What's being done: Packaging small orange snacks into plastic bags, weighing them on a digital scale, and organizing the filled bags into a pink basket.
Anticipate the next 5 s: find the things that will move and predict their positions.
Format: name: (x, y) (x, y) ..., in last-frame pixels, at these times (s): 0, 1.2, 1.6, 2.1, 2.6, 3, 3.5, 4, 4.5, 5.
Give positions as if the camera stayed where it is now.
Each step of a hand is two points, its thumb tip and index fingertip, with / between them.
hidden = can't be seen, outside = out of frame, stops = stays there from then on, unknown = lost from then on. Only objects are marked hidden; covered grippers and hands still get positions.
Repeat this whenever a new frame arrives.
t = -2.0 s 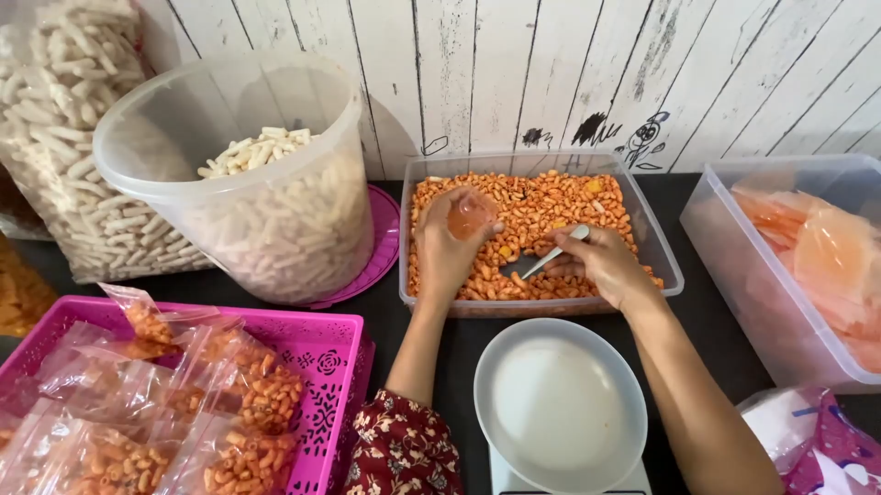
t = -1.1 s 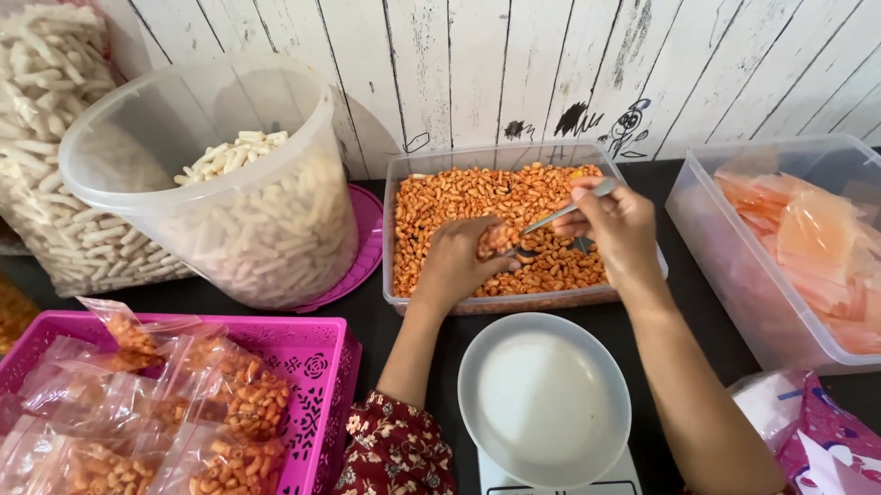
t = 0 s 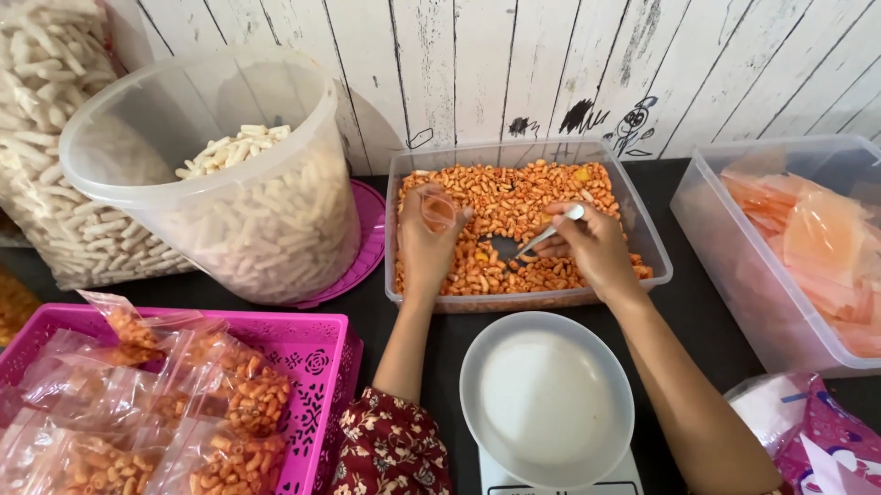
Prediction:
metal spoon: (540, 238) (544, 216) (583, 223) (544, 250) stops
small plastic zip bag: (438, 216) (483, 234) (456, 244) (485, 242) (551, 231) (580, 345) (556, 370) stops
left hand: (472, 203)/(438, 188) (513, 257)/(495, 218) (460, 204)/(470, 180) (489, 202)/(529, 181) (553, 274)/(533, 229) (572, 350)/(552, 294) (534, 340)/(520, 321) (519, 330)/(506, 283) (533, 330)/(523, 290) (523, 326)/(516, 290)
right hand: (560, 218)/(550, 211) (561, 222)/(563, 209) (633, 195)/(645, 168) (561, 217)/(563, 189) (527, 271)/(543, 239) (552, 331)/(560, 275) (557, 334)/(563, 299) (569, 317)/(589, 275) (565, 314)/(575, 286) (568, 313)/(577, 281)

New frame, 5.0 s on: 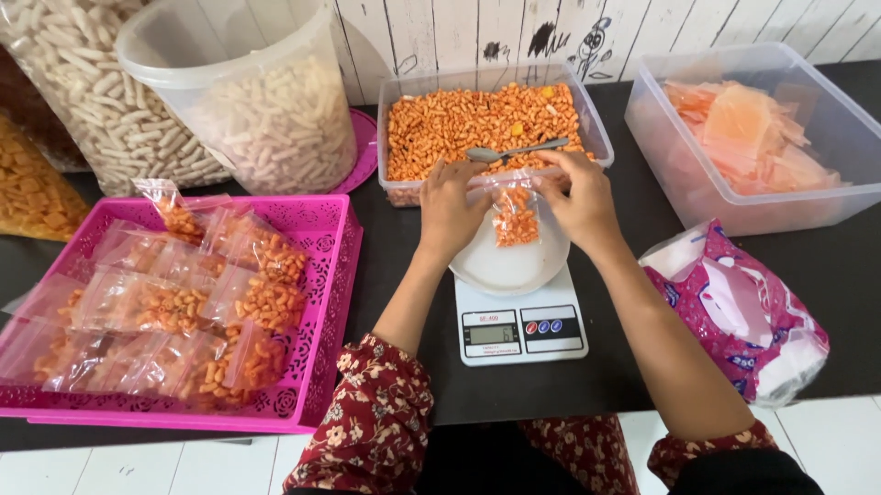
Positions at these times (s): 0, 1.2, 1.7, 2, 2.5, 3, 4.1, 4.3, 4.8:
small plastic zip bag: (516, 209) (489, 195) (384, 207) (225, 251) (156, 317) (120, 333) stops
left hand: (493, 197)/(487, 170) (481, 181)/(479, 167) (320, 216)/(307, 188) (138, 268)/(113, 248) (72, 350)/(34, 331) (342, 209)/(330, 180) (701, 159)/(697, 158) (701, 157)/(692, 160) (698, 155)/(710, 143)
right hand: (527, 181)/(534, 154) (515, 189)/(513, 171) (369, 173)/(374, 154) (185, 237)/(168, 196) (145, 308)/(106, 289) (373, 204)/(362, 184) (724, 172)/(727, 153) (734, 167)/(728, 158) (766, 146)/(763, 145)

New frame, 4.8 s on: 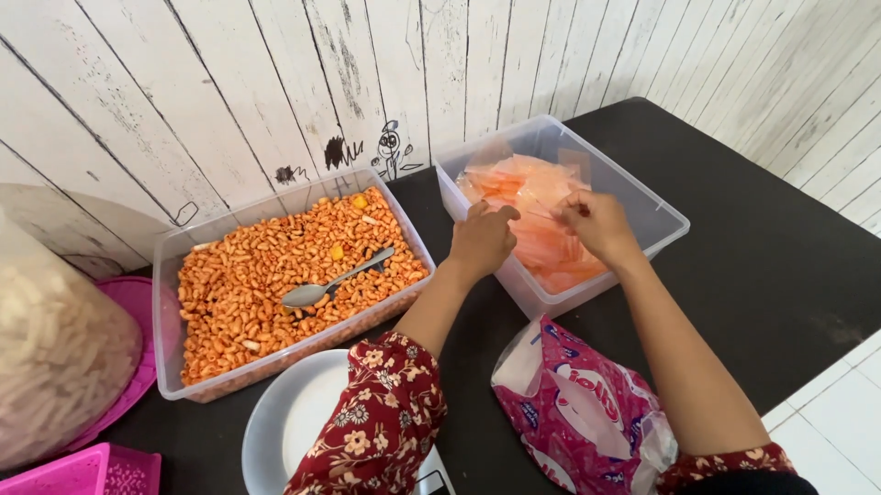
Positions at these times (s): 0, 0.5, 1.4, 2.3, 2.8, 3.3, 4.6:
small plastic zip bag: (548, 201) (555, 216) (599, 176) (303, 280) (267, 253) (268, 255) (260, 285)
left hand: (508, 235)/(515, 217) (518, 233)/(520, 221) (527, 248)/(530, 215) (238, 289)/(230, 262) (254, 294)/(247, 282) (240, 289)/(250, 271) (296, 315)/(252, 251)
right hand: (559, 213)/(557, 212) (553, 210)/(557, 216) (645, 166)/(642, 172) (311, 265)/(314, 260) (284, 281)/(303, 274) (260, 303)/(284, 292) (287, 287)/(255, 273)

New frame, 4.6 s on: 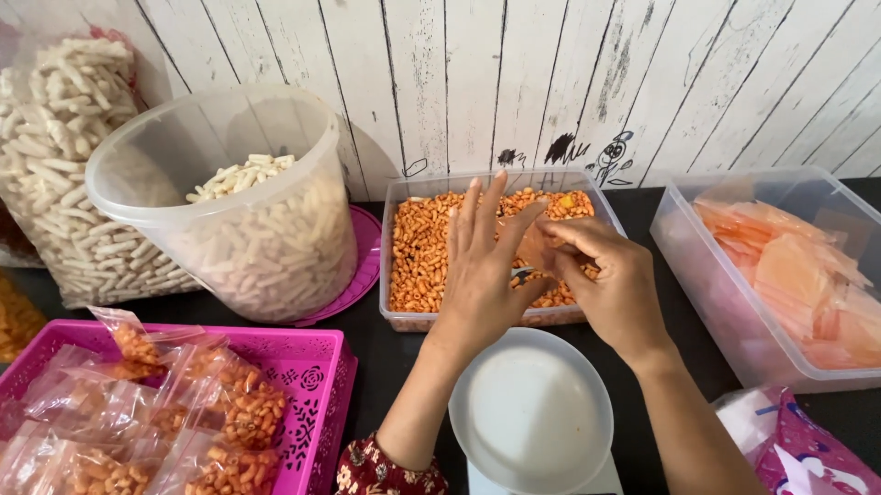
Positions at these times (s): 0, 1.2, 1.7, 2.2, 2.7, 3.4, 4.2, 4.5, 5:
metal spoon: (529, 272) (529, 272) (531, 269) (513, 243) (518, 259) (532, 201) (508, 183) (536, 241) (566, 217)
small plastic zip bag: (530, 242) (523, 240) (449, 233) (424, 225) (427, 232) (470, 244) (452, 250) (441, 243) (452, 247)
left hand: (548, 281)/(544, 208) (541, 260)/(521, 213) (476, 241)/(446, 211) (450, 225)/(412, 203) (452, 230)/(415, 207) (486, 258)/(462, 215) (479, 257)/(463, 245) (466, 242)/(452, 230) (467, 254)/(457, 238)
right hand: (554, 252)/(538, 229) (556, 244)/(546, 224) (570, 265)/(557, 262) (534, 215)/(533, 218) (539, 230)/(536, 230) (550, 167)/(547, 163) (533, 145)/(521, 134) (558, 212)/(553, 208) (605, 185)/(597, 183)

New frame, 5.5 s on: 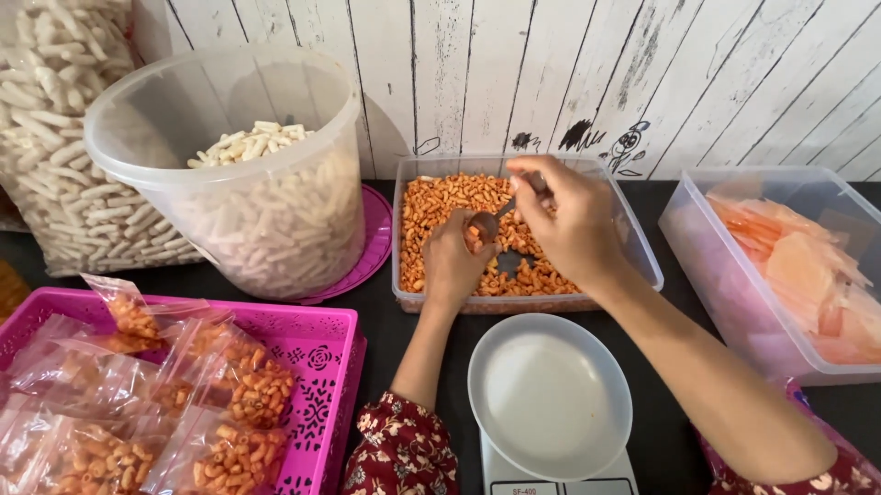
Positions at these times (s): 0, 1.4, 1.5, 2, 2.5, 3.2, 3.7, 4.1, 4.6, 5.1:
metal spoon: (507, 208) hidden hidden hidden (697, 474) stops
small plastic zip bag: (476, 237) (577, 281) (582, 301) (592, 351) (561, 349) (565, 323) (529, 374) (531, 372) stops
left hand: (499, 248)/(478, 224) (598, 315)/(580, 235) (593, 325)/(577, 275) (619, 371)/(586, 336) (558, 344)/(553, 325) (540, 315)/(536, 304) (498, 360)/(500, 359) (502, 357)/(503, 356) (507, 355)/(506, 352) (509, 355)/(508, 352)
right hand: (517, 184)/(508, 171) (558, 311)/(561, 264) (556, 331)/(571, 267) (592, 366)/(605, 322) (582, 340)/(587, 316) (619, 342)/(628, 311) outside outside outside outside

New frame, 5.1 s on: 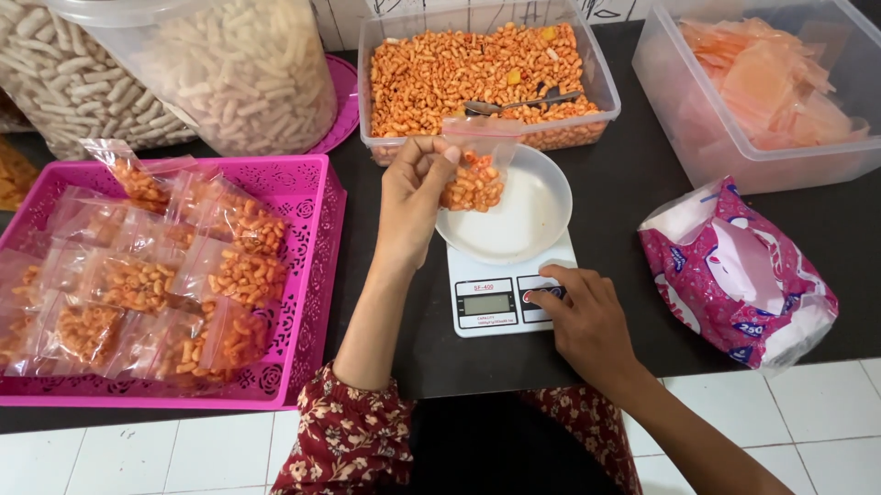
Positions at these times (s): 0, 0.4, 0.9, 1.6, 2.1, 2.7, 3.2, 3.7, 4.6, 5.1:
small plastic zip bag: (476, 166) (476, 165) (476, 163) (472, 159) (506, 140) (498, 153) (498, 156) (499, 155) (443, 162) (184, 276)
left hand: (451, 154)/(453, 155) (451, 149)/(452, 150) (453, 150)/(454, 150) (449, 147)/(450, 146) (497, 129)/(492, 128) (478, 141)/(471, 139) (480, 140)/(471, 106) (485, 130)/(456, 81) (425, 147)/(409, 103) (128, 276)/(77, 238)
right hand: (557, 295)/(530, 295) (549, 298)/(530, 304) (553, 297)/(530, 300) (575, 268)/(545, 272) (520, 125)/(517, 85) (516, 126)/(512, 100) (520, 120)/(516, 95) (522, 112)/(521, 91) (476, 131)/(478, 117) (171, 225)/(158, 208)

